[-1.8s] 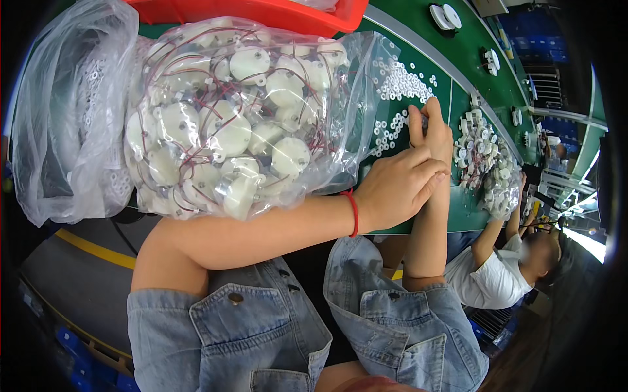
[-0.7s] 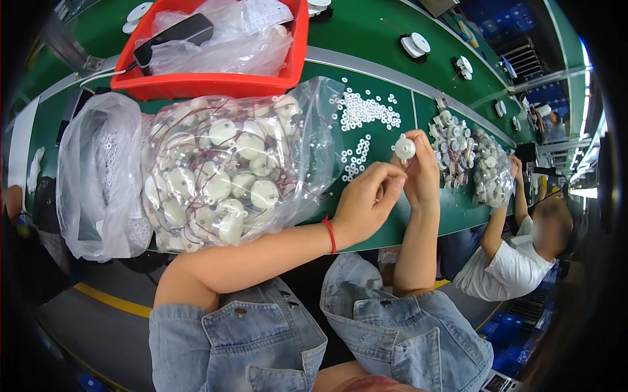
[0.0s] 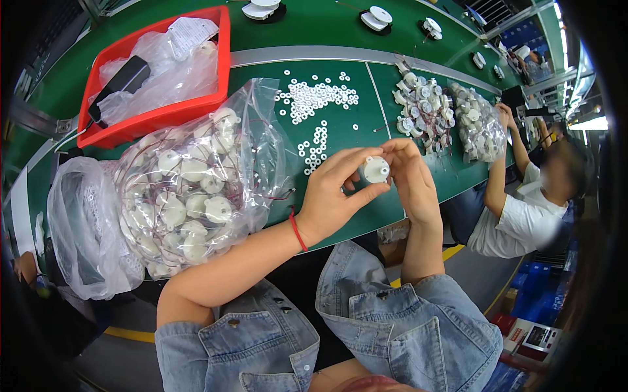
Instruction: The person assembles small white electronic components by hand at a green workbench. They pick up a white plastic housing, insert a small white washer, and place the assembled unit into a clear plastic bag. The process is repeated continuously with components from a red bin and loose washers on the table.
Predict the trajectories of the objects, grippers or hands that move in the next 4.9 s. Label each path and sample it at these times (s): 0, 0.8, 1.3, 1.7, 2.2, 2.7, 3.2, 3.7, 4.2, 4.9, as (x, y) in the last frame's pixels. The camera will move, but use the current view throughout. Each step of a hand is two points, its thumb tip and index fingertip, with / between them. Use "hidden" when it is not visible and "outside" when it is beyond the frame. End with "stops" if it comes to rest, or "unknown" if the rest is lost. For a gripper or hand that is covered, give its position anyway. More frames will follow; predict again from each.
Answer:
small white geared motor with wires: (375, 170) (379, 182) (376, 178) (438, 118) (436, 126) hidden hidden hidden hidden hidden
small white geared motor with wires: hidden hidden hidden hidden hidden hidden hidden (273, 137) (304, 120) (335, 127)
left hand: (380, 189)/(378, 151) (368, 184)/(388, 157) (372, 188)/(383, 152) (375, 198)/(388, 171) (380, 208)/(390, 197) (377, 206)/(384, 198) (376, 202)/(386, 188) (374, 206)/(381, 193) (373, 219)/(368, 217) (375, 221)/(367, 220)
right hand: (408, 155)/(384, 144) (377, 190)/(384, 157) (375, 192)/(380, 163) (430, 115)/(442, 110) (422, 128)/(437, 114) (287, 153)/(273, 138) (258, 150)/(248, 102) (264, 153)/(265, 128) (302, 139)/(300, 112) (305, 122)/(311, 119)

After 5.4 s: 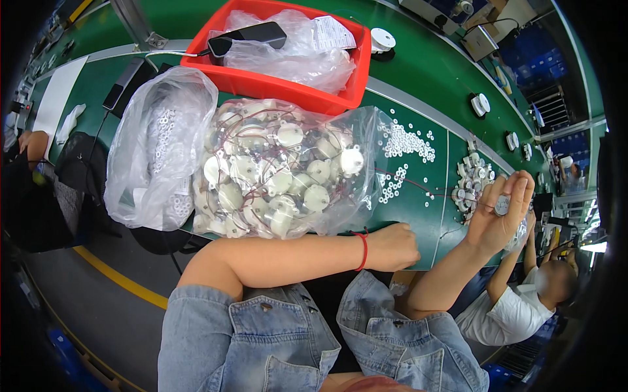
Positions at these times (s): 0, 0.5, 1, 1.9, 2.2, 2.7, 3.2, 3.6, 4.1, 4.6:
small white geared motor with wires: (502, 205) (406, 205) (429, 180) (472, 237) (499, 226) (424, 223) (421, 221) (442, 211) (434, 205) (437, 208)
small white geared motor with wires: (351, 160) (351, 160) (383, 189) (436, 243) (432, 235) (426, 222) (427, 223) (429, 230) (419, 244) (412, 247)
left hand: (407, 263)/(403, 258) (418, 238)/(429, 225) (421, 239)/(424, 237) (432, 241)/(425, 253) (430, 242)/(430, 246) (425, 225)/(425, 217) (428, 225)/(420, 227) (428, 239)/(427, 226) (419, 263)/(419, 259) (415, 266)/(416, 262)
right hand: (522, 183)/(519, 171) (377, 202)/(384, 194) (402, 160)/(403, 165) (481, 220)/(481, 211) (504, 228)/(500, 216) (420, 231)/(421, 211) (412, 235)/(423, 212) (440, 214)/(440, 201) (439, 204)/(439, 199) (439, 206)/(443, 205)

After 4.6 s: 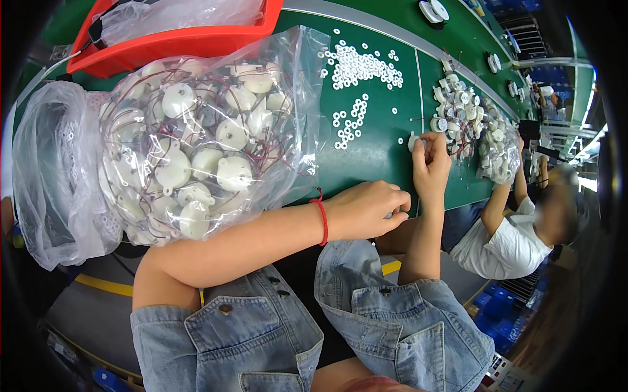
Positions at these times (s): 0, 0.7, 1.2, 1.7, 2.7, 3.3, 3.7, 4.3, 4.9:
small white geared motor with wires: (415, 143) (417, 144) (411, 142) (410, 142) (408, 133) (413, 135) (406, 112) stops
right hand: (417, 140)/(422, 138) (423, 133)/(420, 143) (414, 133)/(418, 139) (412, 132)/(419, 138) (404, 137)/(416, 131) (418, 126)/(419, 135) (410, 102)/(413, 110) (408, 100)/(413, 110) (404, 104)/(415, 104)

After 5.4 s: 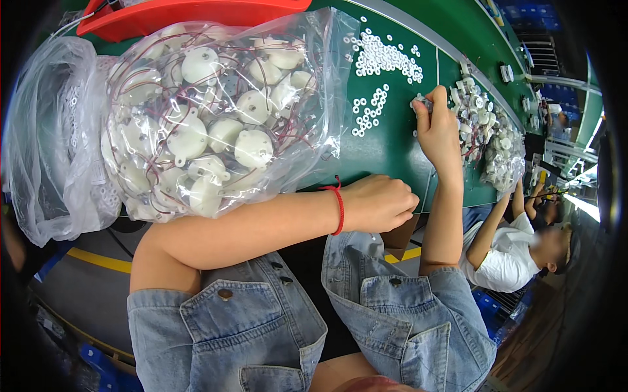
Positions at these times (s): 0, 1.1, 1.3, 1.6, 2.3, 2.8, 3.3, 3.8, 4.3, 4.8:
small white geared motor with wires: (422, 104) (389, 127) (389, 124) (391, 124) (389, 125) (389, 121) (444, 125) (489, 116) hidden hidden
small white geared motor with wires: hidden hidden hidden hidden hidden hidden hidden (404, 181) (420, 172) (429, 150)
left hand: (407, 216)/(399, 212) (399, 221)/(391, 216) (399, 221)/(391, 216) (400, 221)/(393, 214) (400, 221)/(392, 213) (399, 220)/(395, 214) (402, 220)/(392, 215) (408, 193)/(416, 172) (428, 171)/(430, 166) (424, 149)/(432, 130)
right hand: (417, 101)/(429, 100) (392, 115)/(398, 124) (391, 111)/(398, 121) (392, 111)/(400, 121) (387, 115)/(400, 119) (379, 117)/(396, 116) (458, 116)/(449, 119) (486, 109)/(493, 109) (470, 142)/(483, 131) (423, 158)/(433, 139)

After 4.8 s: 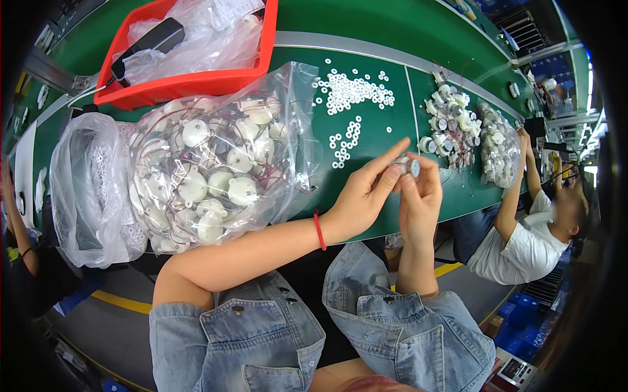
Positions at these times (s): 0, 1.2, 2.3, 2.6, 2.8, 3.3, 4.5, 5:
small white geared motor with wires: (407, 167) (374, 150) (360, 144) (360, 143) (360, 142) (362, 142) (471, 124) hidden
left hand: (397, 167)/(406, 148) (402, 187)/(398, 193) (416, 203)/(407, 204) (418, 203)/(407, 204) (417, 201)/(408, 204) (417, 200)/(406, 204) (406, 215)/(400, 214) (395, 225)/(389, 223)
right hand: (403, 175)/(411, 156) (371, 151)/(378, 144) (361, 142)/(367, 134) (360, 143)/(364, 132) (360, 142)/(365, 132) (361, 144)/(366, 134) (464, 121)/(465, 118) (466, 146)/(478, 125)

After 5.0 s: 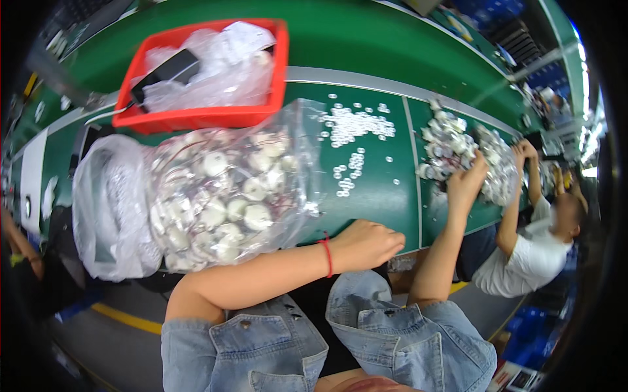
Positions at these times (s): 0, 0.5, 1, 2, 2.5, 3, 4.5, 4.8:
small white geared motor with wires: hidden hidden (355, 162) (401, 191) (393, 183) (379, 178) (370, 173) (371, 174)
left hand: (397, 248)/(392, 247) (397, 254)/(393, 249) (395, 257)/(387, 254) (411, 237)/(406, 232) (392, 247)/(397, 240) (398, 250)/(409, 242) (406, 237)/(416, 227) (408, 237)/(416, 227)
right hand: (465, 171)/(476, 150) (309, 175)/(296, 158) (342, 182)/(350, 138) (395, 197)/(399, 177) (393, 184)/(395, 175) (385, 172)/(380, 170) (367, 176)/(374, 165) (369, 174)/(375, 164)

